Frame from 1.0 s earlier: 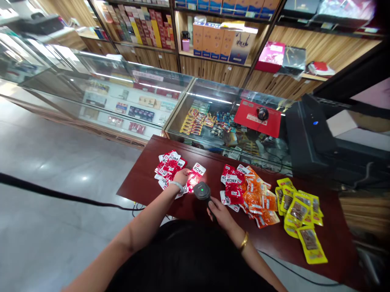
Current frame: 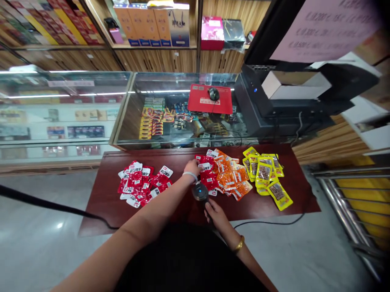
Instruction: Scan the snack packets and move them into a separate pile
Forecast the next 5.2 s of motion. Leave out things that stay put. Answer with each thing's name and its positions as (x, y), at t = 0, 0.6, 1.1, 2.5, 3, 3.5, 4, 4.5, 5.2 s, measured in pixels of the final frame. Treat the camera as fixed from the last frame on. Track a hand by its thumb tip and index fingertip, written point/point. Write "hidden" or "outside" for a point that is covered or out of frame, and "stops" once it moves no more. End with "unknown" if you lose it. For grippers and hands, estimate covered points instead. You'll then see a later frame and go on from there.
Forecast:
black handheld barcode scanner: (200, 194) (192, 193) (183, 196) (178, 189) (195, 192) (214, 190) (180, 189) (171, 190) (205, 190)
red and white snack packet: (203, 167) (181, 175) (134, 172) hidden hidden hidden hidden hidden hidden
red and white snack packet: hidden hidden hidden hidden hidden (196, 185) (174, 186) (149, 194) hidden
left hand: (203, 168)/(199, 165) (175, 168)/(174, 168) (153, 169)/(150, 167) (169, 185)/(170, 185) (184, 180)/(184, 176) (196, 190)/(192, 183) (176, 192)/(170, 188) (150, 189)/(142, 188) (199, 173)/(194, 167)
right hand: (206, 203)/(203, 199) (198, 203)/(195, 199) (189, 206)/(188, 201) (183, 198)/(182, 197) (200, 202)/(198, 199) (216, 200)/(213, 202) (186, 198)/(185, 198) (177, 199)/(177, 198) (210, 200)/(208, 200)

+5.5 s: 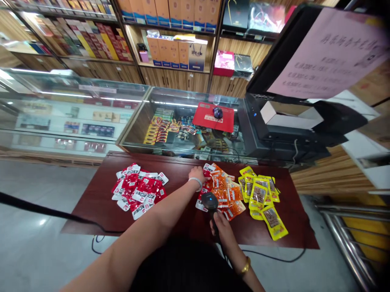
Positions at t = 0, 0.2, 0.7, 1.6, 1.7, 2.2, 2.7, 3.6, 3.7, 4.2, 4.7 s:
black handheld barcode scanner: (210, 203) (212, 203) (193, 199) (171, 199) (174, 199) (201, 203) (191, 191) (168, 196) (173, 195) (192, 204) (218, 203)
red and white snack packet: (207, 171) (208, 172) (185, 175) (130, 175) (140, 176) hidden hidden hidden hidden hidden hidden
red and white snack packet: hidden hidden hidden hidden hidden (199, 181) (183, 187) (134, 181) (136, 178) hidden hidden
left hand: (209, 178)/(201, 171) (208, 180)/(201, 172) (183, 179)/(180, 177) (140, 182)/(135, 177) (150, 181)/(146, 176) (200, 186)/(194, 178) (184, 194)/(179, 185) (138, 183)/(131, 178) (139, 182)/(130, 175) (182, 189)/(182, 180) (201, 207)/(200, 192)
right hand: (214, 213)/(211, 213) (216, 213)/(212, 213) (198, 209)/(197, 211) (174, 208)/(176, 206) (177, 208)/(178, 206) (204, 213)/(202, 211) (195, 202)/(193, 206) (171, 205)/(172, 203) (175, 205)/(176, 203) (196, 214)/(194, 212) (221, 213)/(217, 218)

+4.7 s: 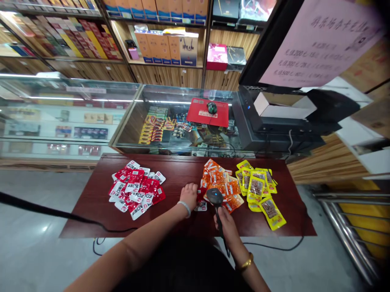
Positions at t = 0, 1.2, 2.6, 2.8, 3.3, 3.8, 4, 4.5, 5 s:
black handheld barcode scanner: (215, 199) (155, 200) (220, 203) (227, 204) (217, 191) (175, 194) (172, 193) (199, 197) (229, 197)
red and white snack packet: (201, 200) (157, 198) hidden hidden hidden hidden hidden hidden hidden
orange snack packet: hidden hidden (210, 167) (210, 166) (203, 184) (165, 182) (160, 182) (165, 186) (165, 186)
left hand: (200, 204)/(198, 189) (154, 199)/(152, 185) (213, 181)/(210, 172) (219, 182)/(217, 171) (204, 190)/(200, 181) (158, 192)/(152, 185) (147, 191)/(142, 182) (190, 189)/(190, 187) (217, 189)/(212, 187)
right hand: (218, 208)/(215, 213) (158, 209)/(160, 207) (224, 214)/(221, 219) (232, 214)/(228, 218) (222, 202)/(218, 207) (180, 203)/(180, 205) (175, 204)/(176, 206) (202, 208)/(200, 210) (234, 207)/(229, 212)

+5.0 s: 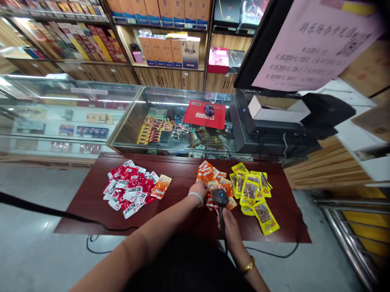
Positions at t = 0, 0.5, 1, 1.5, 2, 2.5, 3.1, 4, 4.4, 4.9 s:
black handheld barcode scanner: (220, 200) (217, 197) (190, 197) (194, 199) (208, 199) (181, 196) (193, 198) (212, 200) (188, 199) (188, 199)
orange snack packet: (211, 187) (209, 191) (186, 189) (156, 187) (156, 187) hidden hidden hidden hidden hidden
orange snack packet: hidden hidden hidden hidden (198, 192) (181, 190) (159, 183) (155, 189) hidden hidden
orange snack packet: hidden hidden hidden hidden hidden hidden hidden (200, 176) (181, 183) (156, 182)
left hand: (210, 191)/(206, 189) (209, 194)/(207, 191) (183, 194)/(180, 191) (179, 188)/(175, 184) (197, 201)/(193, 190) (180, 196)/(179, 198) (163, 185)/(159, 175) (200, 182)/(196, 172) (177, 182)/(174, 175) (157, 179)/(154, 170)
right hand: (223, 209)/(220, 214) (220, 208)/(218, 214) (194, 207)/(195, 215) (198, 209)/(197, 214) (211, 209)/(208, 216) (185, 206)/(185, 212) (196, 208)/(195, 212) (215, 210)/(212, 215) (192, 208)/(193, 214) (192, 208)/(192, 214)

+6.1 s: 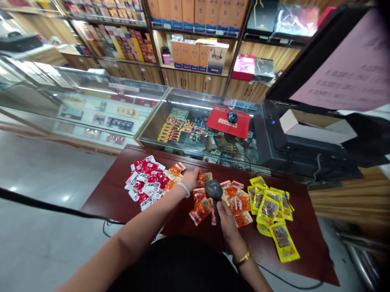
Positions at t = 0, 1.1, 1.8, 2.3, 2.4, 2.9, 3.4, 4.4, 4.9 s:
black handheld barcode scanner: (214, 191) (222, 210) (213, 207) (191, 206) (193, 205) (218, 212) (205, 214) (234, 218) (215, 215)
orange snack packet: hidden (200, 193) (197, 199) (184, 195) (178, 186) (177, 182) hidden hidden hidden
orange snack packet: hidden hidden hidden (196, 199) (196, 199) (201, 207) (191, 206) hidden hidden
orange snack packet: hidden hidden hidden hidden hidden hidden hidden (220, 208) (203, 203)
left hand: (200, 182)/(199, 174) (207, 219)/(206, 202) (197, 209)/(193, 200) (182, 199)/(179, 193) (178, 194)/(173, 186) (196, 201)/(204, 189) (187, 206)/(188, 195) (216, 210)/(215, 198) (201, 205)/(202, 197)
right hand: (217, 203)/(213, 205) (227, 223)/(220, 224) (218, 218)/(214, 221) (196, 215)/(194, 214) (199, 216)/(197, 216) (222, 224)/(218, 229) (210, 226)/(208, 228) (239, 231)/(233, 236) (220, 227)/(216, 230)

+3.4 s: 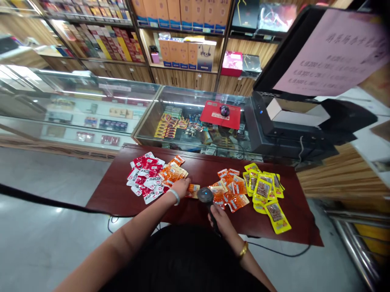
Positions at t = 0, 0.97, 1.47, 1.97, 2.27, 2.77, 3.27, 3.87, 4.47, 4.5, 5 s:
black handheld barcode scanner: (206, 197) (233, 199) (215, 197) (198, 195) (212, 195) (229, 199) (205, 190) (229, 193) (230, 193) (229, 192) (210, 190)
orange snack packet: hidden (219, 193) (204, 191) (189, 176) (180, 167) hidden hidden hidden hidden hidden hidden
orange snack packet: hidden hidden hidden hidden hidden (218, 189) (193, 181) (194, 178) hidden hidden hidden
orange snack packet: hidden hidden hidden hidden hidden hidden hidden (222, 174) (215, 172) (213, 172) (178, 165)
left hand: (189, 195)/(189, 185) (216, 195)/(214, 185) (202, 193)/(202, 185) unknown
right hand: (212, 206)/(209, 210) (237, 208)/(232, 214) (221, 206)/(217, 210) (205, 203)/(202, 204) (218, 205)/(215, 208) (233, 207)/(229, 211) (212, 198)/(208, 198) (234, 202)/(230, 205) (236, 201)/(231, 205) (235, 201)/(230, 204) (216, 199)/(215, 205)

